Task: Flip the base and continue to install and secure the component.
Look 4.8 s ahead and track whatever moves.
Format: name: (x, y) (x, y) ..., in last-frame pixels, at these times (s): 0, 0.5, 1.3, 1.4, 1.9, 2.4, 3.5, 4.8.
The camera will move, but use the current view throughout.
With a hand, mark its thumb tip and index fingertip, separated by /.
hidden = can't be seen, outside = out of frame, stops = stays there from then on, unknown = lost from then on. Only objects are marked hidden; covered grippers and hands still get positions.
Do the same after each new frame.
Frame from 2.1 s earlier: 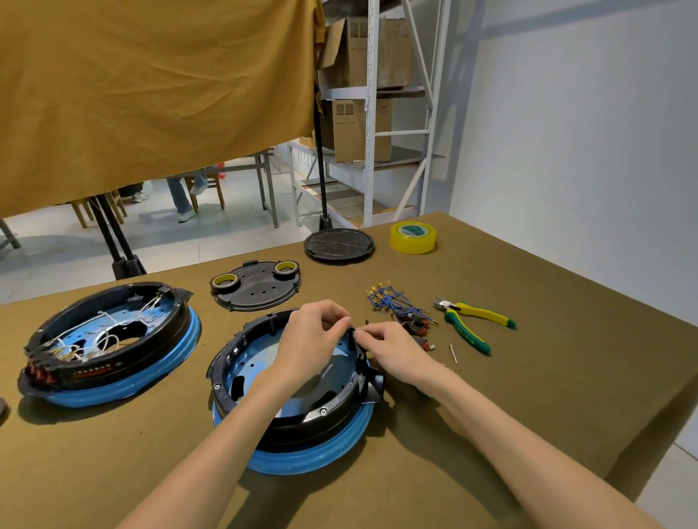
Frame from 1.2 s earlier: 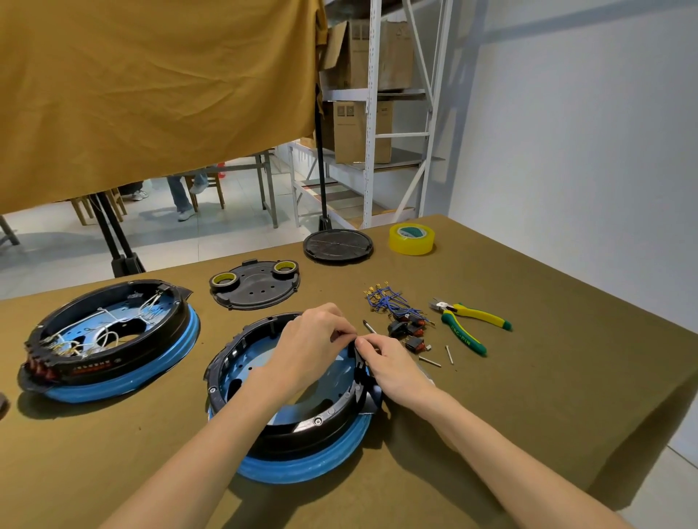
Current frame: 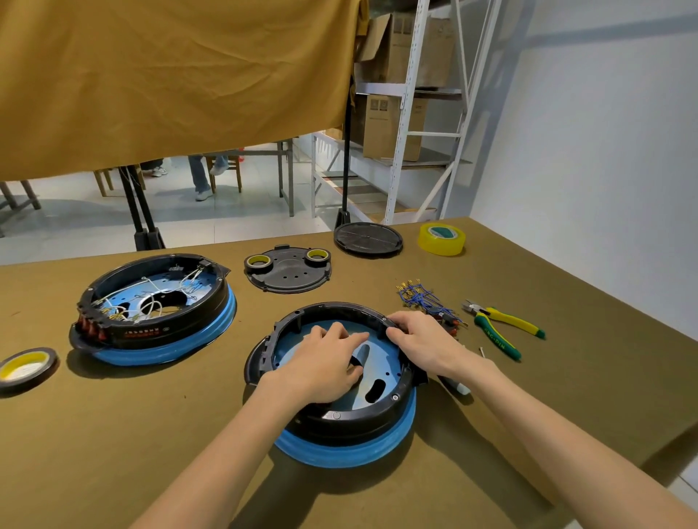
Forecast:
round blue base with black ring: (334, 384) (331, 387) (331, 371) (333, 374) (334, 309) (313, 299) (343, 354) (373, 368)
long silver screw: (467, 360) (467, 360) (467, 360) (467, 360) (467, 360) (467, 360) (467, 360) (302, 333)
left hand: (362, 363)/(367, 326) (364, 337)/(386, 309) (358, 327)/(364, 327) (363, 320)/(362, 323) (369, 287)/(372, 256) (335, 294)/(307, 240) (281, 333)/(286, 347) (295, 333)/(309, 364)
right hand: (386, 324)/(378, 329) (387, 326)/(374, 330) (386, 315)/(385, 335) (387, 322)/(380, 346) (380, 294)/(369, 291) (361, 264)/(354, 268) (479, 359)/(466, 344) (306, 322)/(303, 322)

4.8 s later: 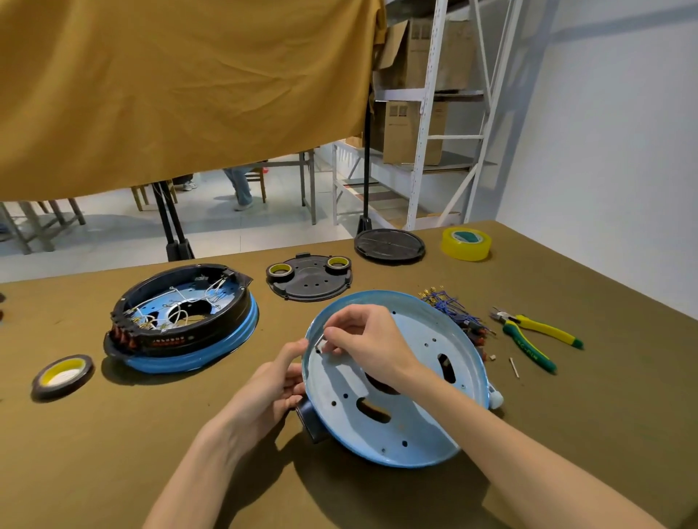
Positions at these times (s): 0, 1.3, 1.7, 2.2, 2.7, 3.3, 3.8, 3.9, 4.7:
round blue base with black ring: (395, 378) (409, 373) (409, 371) (411, 376) (411, 374) (412, 375) (390, 427) (392, 426) (391, 421)
left hand: (315, 342)/(330, 373) (320, 344)/(336, 358) (325, 341)/(339, 365) (337, 369)/(338, 376) (335, 352)/(345, 373) (334, 353)/(342, 374) (327, 342)/(331, 367) (331, 335)/(331, 368) (325, 379)/(325, 375)
right hand: (326, 331)/(323, 331) (328, 333)/(324, 336) (333, 327)/(330, 326) (334, 339)/(333, 336) (342, 348)/(337, 351) (331, 338)/(330, 336) (348, 336)/(345, 332) (346, 338)/(345, 334) (362, 304)/(364, 303)

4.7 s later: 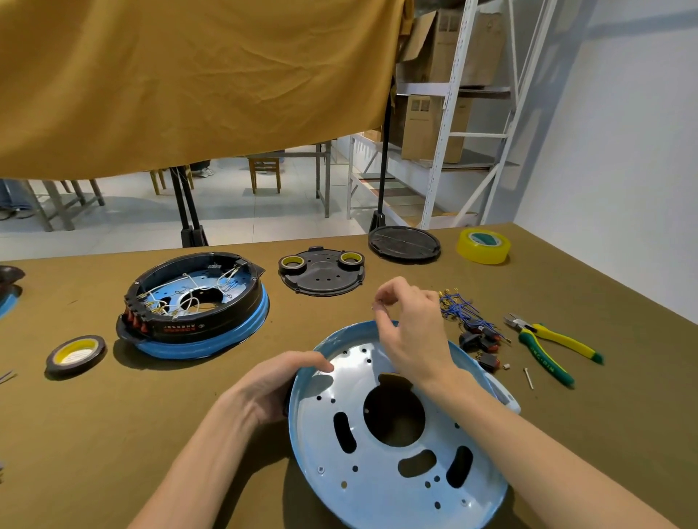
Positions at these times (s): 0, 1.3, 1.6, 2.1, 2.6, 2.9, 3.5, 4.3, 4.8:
round blue base with black ring: (399, 425) (400, 426) (402, 427) (408, 437) (414, 428) stops
long silver screw: hidden (347, 349) (346, 351) (344, 358) (342, 365) (341, 366) (337, 367) hidden hidden
left hand: (335, 379)/(334, 373) (331, 385)/(334, 376) (339, 377)/(337, 377) (341, 344)/(343, 376) (340, 341)/(340, 392) (338, 346)/(343, 388) (340, 355)/(342, 393) (337, 347)/(346, 386) (337, 344)/(347, 390)
right hand: (376, 304)/(378, 302) (350, 340)/(348, 337) (348, 342)/(348, 340) (347, 354)/(342, 349) (347, 349)/(344, 346) (342, 356)/(332, 356) (344, 354)/(335, 352) (344, 351)/(339, 350) (344, 350)/(346, 349)

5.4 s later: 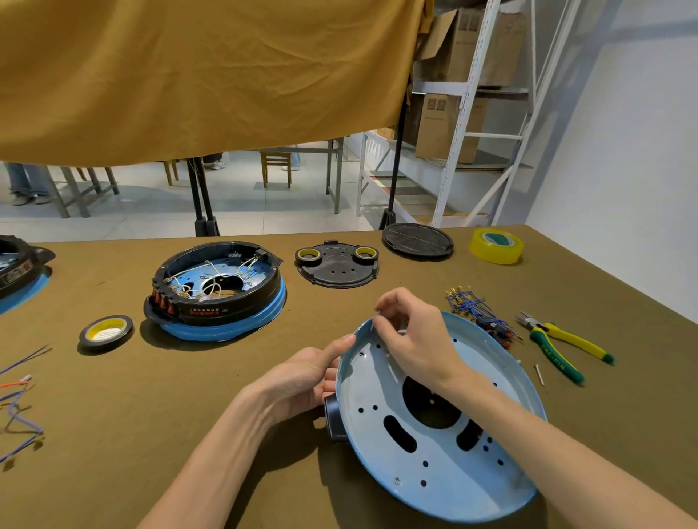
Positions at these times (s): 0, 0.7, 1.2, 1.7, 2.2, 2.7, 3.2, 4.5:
round blue base with black ring: (438, 414) (444, 413) (443, 413) (444, 410) (444, 409) (444, 407) (446, 406) (447, 352)
left hand: (362, 338)/(363, 371) (362, 347)/(373, 364) (364, 357)/(369, 370) (364, 368)/(363, 367) (362, 359)/(363, 363) (361, 361)/(364, 362) (364, 348)/(370, 361) (425, 305)/(426, 274)
right hand: (377, 316)/(378, 313) (409, 285)/(413, 284) (407, 286)/(410, 286) (406, 276)/(410, 278) (406, 274)/(410, 275) (412, 271)/(417, 272) (414, 271)/(421, 275) (463, 221)/(455, 224)

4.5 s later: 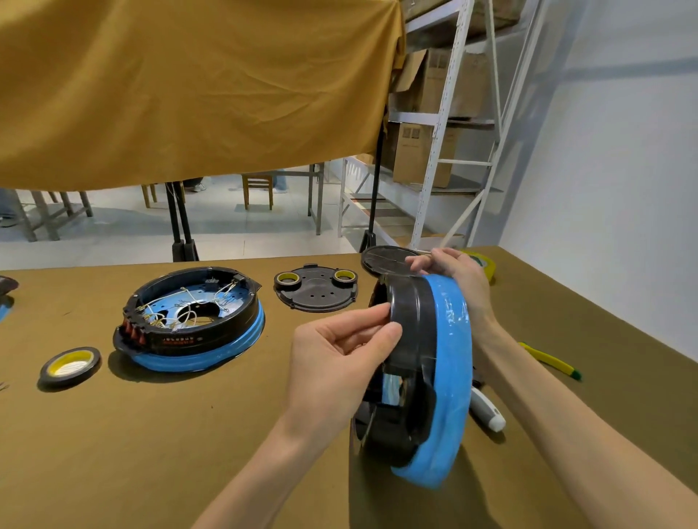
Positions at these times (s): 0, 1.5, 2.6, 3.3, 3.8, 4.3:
round blue base with black ring: (420, 376) (361, 378) (352, 378) (355, 375) (342, 369) (342, 352)
left hand: (396, 332)/(396, 301) (434, 442)/(425, 369) (411, 435)/(415, 405) (415, 432)/(425, 380) (427, 395)/(400, 366) (383, 390)/(367, 323)
right hand: (433, 248)/(426, 251) (441, 329)/(442, 333) (407, 334)/(401, 340) (416, 341)/(422, 345) (421, 346)/(419, 342) (430, 328)/(427, 323)

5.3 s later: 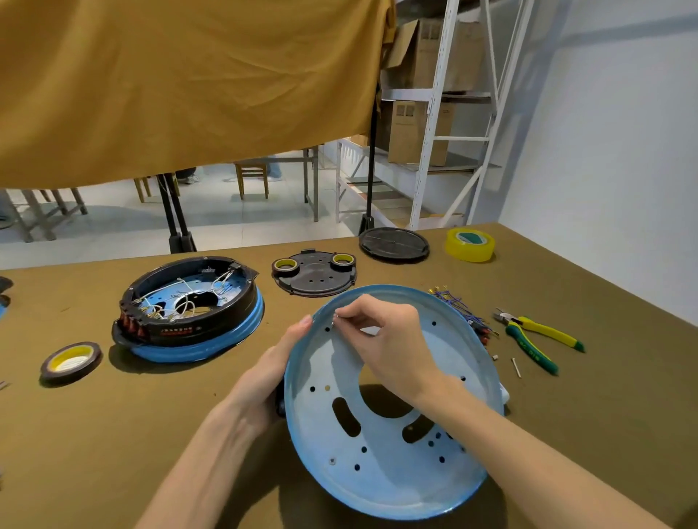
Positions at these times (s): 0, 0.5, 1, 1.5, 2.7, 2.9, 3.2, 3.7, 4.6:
round blue base with black ring: (394, 400) (394, 405) (398, 427) (397, 386) (400, 389) (401, 389) (401, 389) (392, 386) (388, 373)
long silver screw: (334, 320) (326, 346) (319, 371) hidden hidden hidden hidden (320, 368) (315, 363)
screwdriver with white and grey handle: (504, 394) (504, 394) (504, 394) (504, 394) (504, 394) (504, 394) (504, 394) (504, 394) (429, 285)
left hand: (315, 311)/(333, 331) (320, 327)/(333, 360) (326, 355)/(325, 401) (324, 350)/(317, 398) (321, 356)/(321, 401) (320, 356)/(322, 400) (322, 356)/(322, 401) (322, 351)/(325, 393) (317, 350)/(315, 394)
right hand: (341, 320)/(341, 314) (332, 338)/(329, 337) (336, 374)/(316, 369) (311, 359)/(315, 358) (309, 368)/(320, 366) (313, 372)/(314, 368) (314, 365)/(320, 368) (365, 314)/(366, 316) (421, 290)/(434, 274)

